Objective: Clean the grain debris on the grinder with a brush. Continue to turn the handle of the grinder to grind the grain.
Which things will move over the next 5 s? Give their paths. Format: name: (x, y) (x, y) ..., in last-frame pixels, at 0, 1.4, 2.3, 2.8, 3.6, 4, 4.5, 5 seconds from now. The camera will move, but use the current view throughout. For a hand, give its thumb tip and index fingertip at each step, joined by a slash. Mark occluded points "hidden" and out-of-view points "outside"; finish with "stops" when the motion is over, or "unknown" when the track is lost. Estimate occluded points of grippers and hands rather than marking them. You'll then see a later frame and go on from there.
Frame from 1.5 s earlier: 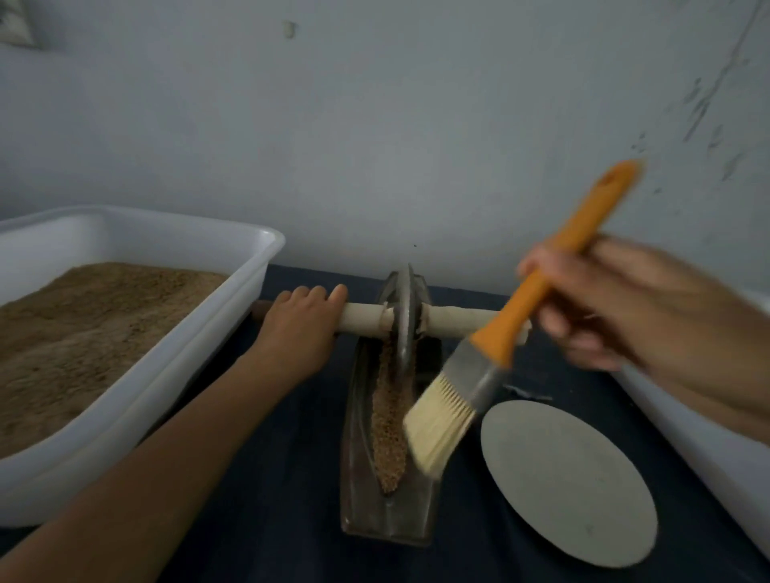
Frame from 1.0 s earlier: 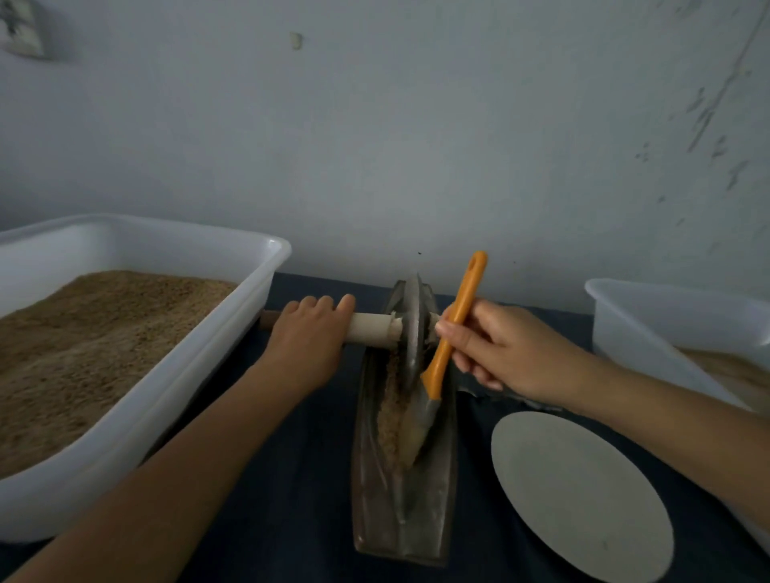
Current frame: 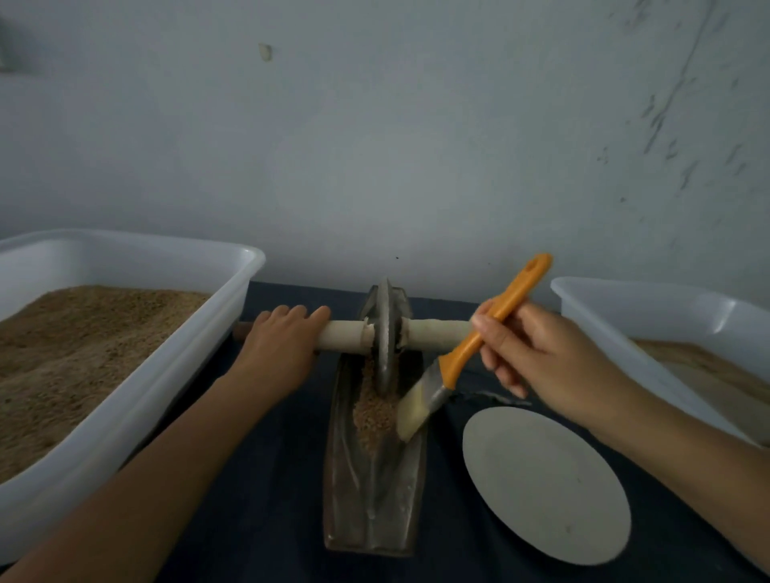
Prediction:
orange-handled brush: (467, 350) (411, 295) (470, 271) (502, 348) (562, 491) stops
metal grinding wheel with handle bar: (385, 335) (376, 374) (377, 371) (376, 370) (376, 369) (381, 324) (386, 372) (395, 327)
left hand: (327, 339)/(331, 310) (299, 413)/(313, 352) (299, 413)/(313, 351) unknown
right hand: (476, 314)/(465, 325) (398, 277)/(402, 282) (470, 255)/(464, 263) unknown

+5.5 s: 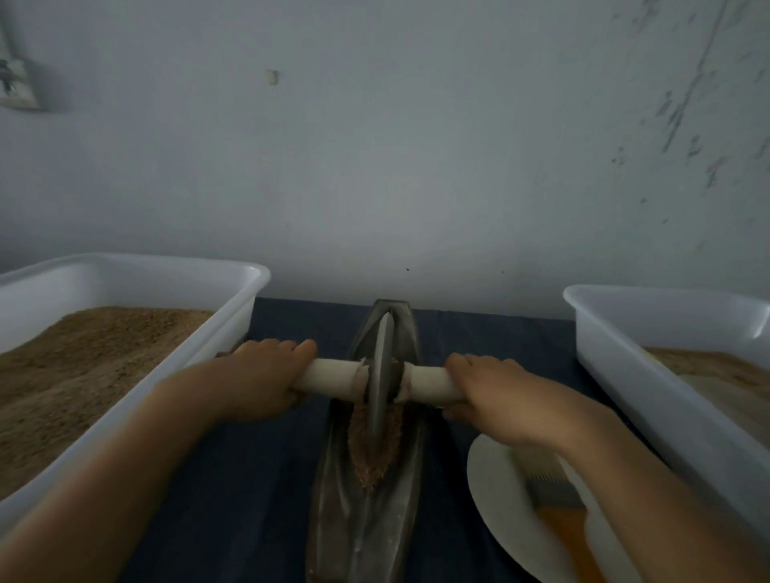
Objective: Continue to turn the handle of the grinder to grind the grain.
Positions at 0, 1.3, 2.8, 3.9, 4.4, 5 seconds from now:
metal grinding wheel with handle bar: (381, 381) (381, 392) (388, 343) (389, 346) (382, 395) (389, 345)
left hand: (316, 393)/(324, 368) (305, 406)/(317, 384) (323, 351)/(327, 322) (332, 349)/(335, 320) (311, 407)/(318, 380) (327, 353)/(334, 321)
right hand: (435, 402)/(440, 378) (438, 422)/(454, 400) (446, 355)/(440, 334) (440, 359)/(441, 342) (435, 426)/(448, 402) (443, 355)/(436, 335)

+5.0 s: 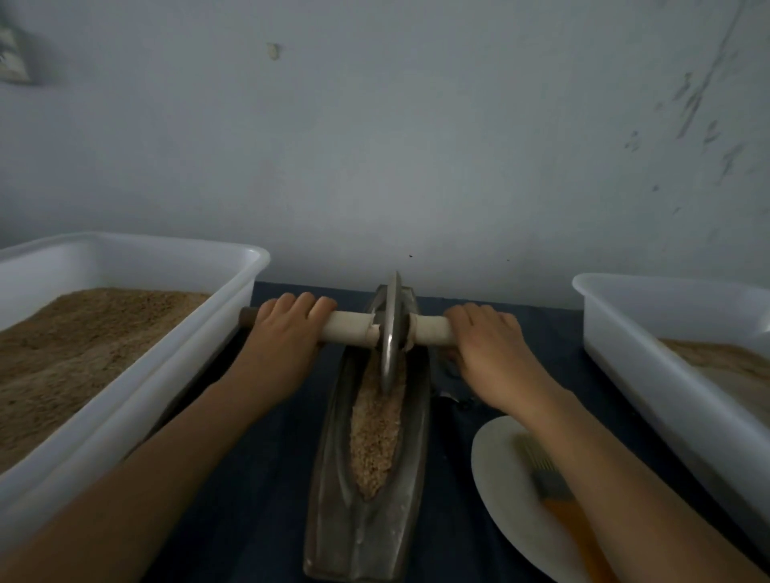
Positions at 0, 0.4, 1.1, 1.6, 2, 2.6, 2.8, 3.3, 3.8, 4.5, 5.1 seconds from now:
metal grinding wheel with handle bar: (392, 331) (384, 370) (389, 338) (381, 386) (387, 337) (380, 386) (381, 370) (384, 343) (375, 384) (382, 357) (385, 353)
left hand: (329, 338)/(336, 305) (318, 385)/(329, 360) (330, 340)/(330, 319) (299, 403)/(319, 377) (327, 339)/(325, 318) (297, 402)/(321, 370) (306, 383)/(323, 355) (326, 347)/(328, 324) (295, 410)/(318, 381) (318, 362)/(322, 341) (319, 360)/(325, 337)
right hand: (449, 343)/(442, 322) (445, 392)/(453, 372) (443, 345)/(444, 328) (454, 417)/(457, 402) (444, 347)/(444, 327) (450, 411)/(451, 394) (446, 389)/(451, 370) (443, 352)/(444, 335) (450, 412)/(455, 395) (443, 375)/(450, 362) (444, 372)/(451, 357)

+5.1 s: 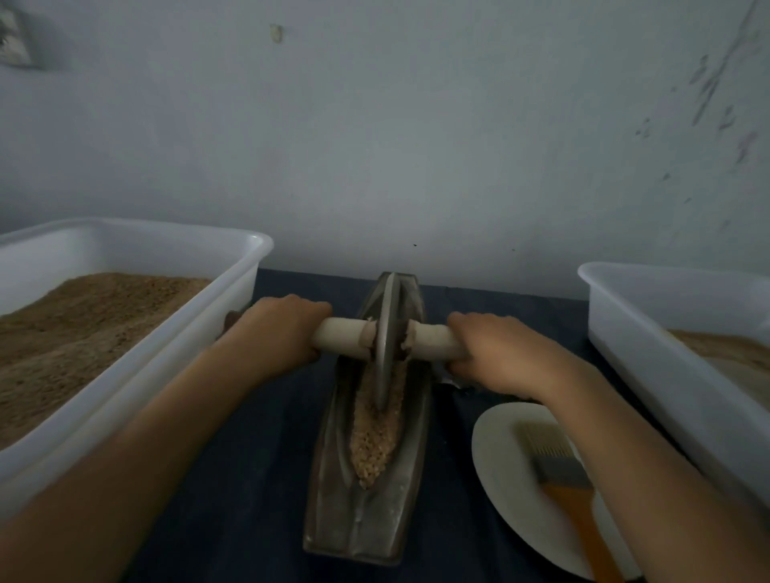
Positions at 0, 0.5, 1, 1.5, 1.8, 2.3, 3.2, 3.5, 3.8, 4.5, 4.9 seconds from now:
metal grinding wheel with handle bar: (387, 339) (384, 353) (385, 343) (383, 351) (380, 374) (392, 320) (390, 324) (390, 336) (378, 375) (393, 322) (382, 367)
left hand: (321, 346)/(327, 323) (313, 365)/(324, 337) (317, 359)/(325, 335) (318, 360)/(325, 334) (300, 393)/(313, 370) (331, 326)/(328, 305) (331, 324)/(330, 302) (329, 339)/(328, 318) (300, 393)/(318, 367) (338, 334)/(340, 301) (308, 385)/(320, 361)
right hand: (446, 359)/(453, 344) (449, 376)/(456, 362) (446, 361)/(452, 345) (447, 374)/(453, 357) (454, 410)/(462, 399) (445, 329)/(448, 311) (446, 334)/(449, 317) (448, 350)/(450, 335) (456, 406)/(462, 396) (445, 334)/(449, 316) (456, 401)/(461, 390)

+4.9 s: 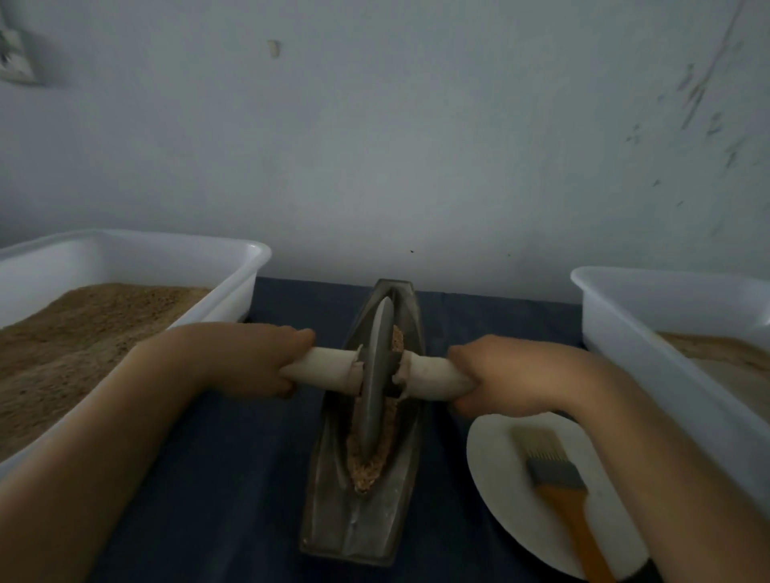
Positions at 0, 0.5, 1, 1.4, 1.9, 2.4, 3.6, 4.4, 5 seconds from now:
metal grinding wheel with handle bar: (378, 373) (392, 320) (377, 364) (382, 354) (387, 342) (379, 362) (382, 347) (377, 378) (387, 328)
left hand: (306, 391)/(317, 367) (332, 325)/(335, 296) (310, 385)/(327, 353) (314, 372)/(322, 346) (325, 350)/(331, 314) (307, 381)/(319, 354) (314, 358)/(322, 333) (295, 396)/(318, 366) (322, 335)/(331, 307)
right hand: (450, 405)/(456, 395) (442, 330)/(447, 315) (446, 388)/(448, 371) (442, 373)/(448, 356) (442, 357)/(446, 339) (443, 388)/(445, 369) (440, 362)/(449, 347) (449, 406)/(454, 394) (440, 337)/(443, 322)

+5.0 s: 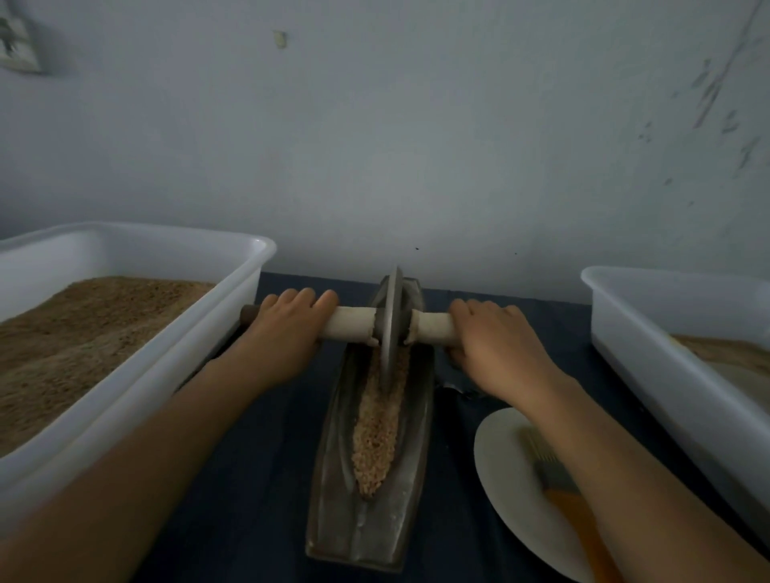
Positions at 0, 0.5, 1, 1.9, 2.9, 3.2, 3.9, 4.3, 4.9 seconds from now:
metal grinding wheel with handle bar: (393, 326) (382, 374) (395, 324) (394, 330) (391, 342) (393, 324) (390, 351) (395, 328) (387, 360)
left hand: (327, 332)/(336, 304) (300, 393)/(327, 362) (332, 330)/(343, 298) (328, 334)/(337, 304) (322, 345)/(334, 318) (333, 332)/(343, 298) (320, 359)/(334, 327) (334, 333)/(343, 300) (316, 370)/(335, 343)
right hand: (447, 336)/(451, 320) (450, 406)/(459, 391) (449, 333)/(452, 316) (447, 344)/(452, 327) (449, 364)/(453, 347) (451, 334)/(451, 318) (447, 377)/(457, 359) (446, 342)/(452, 322) (447, 395)/(454, 375)

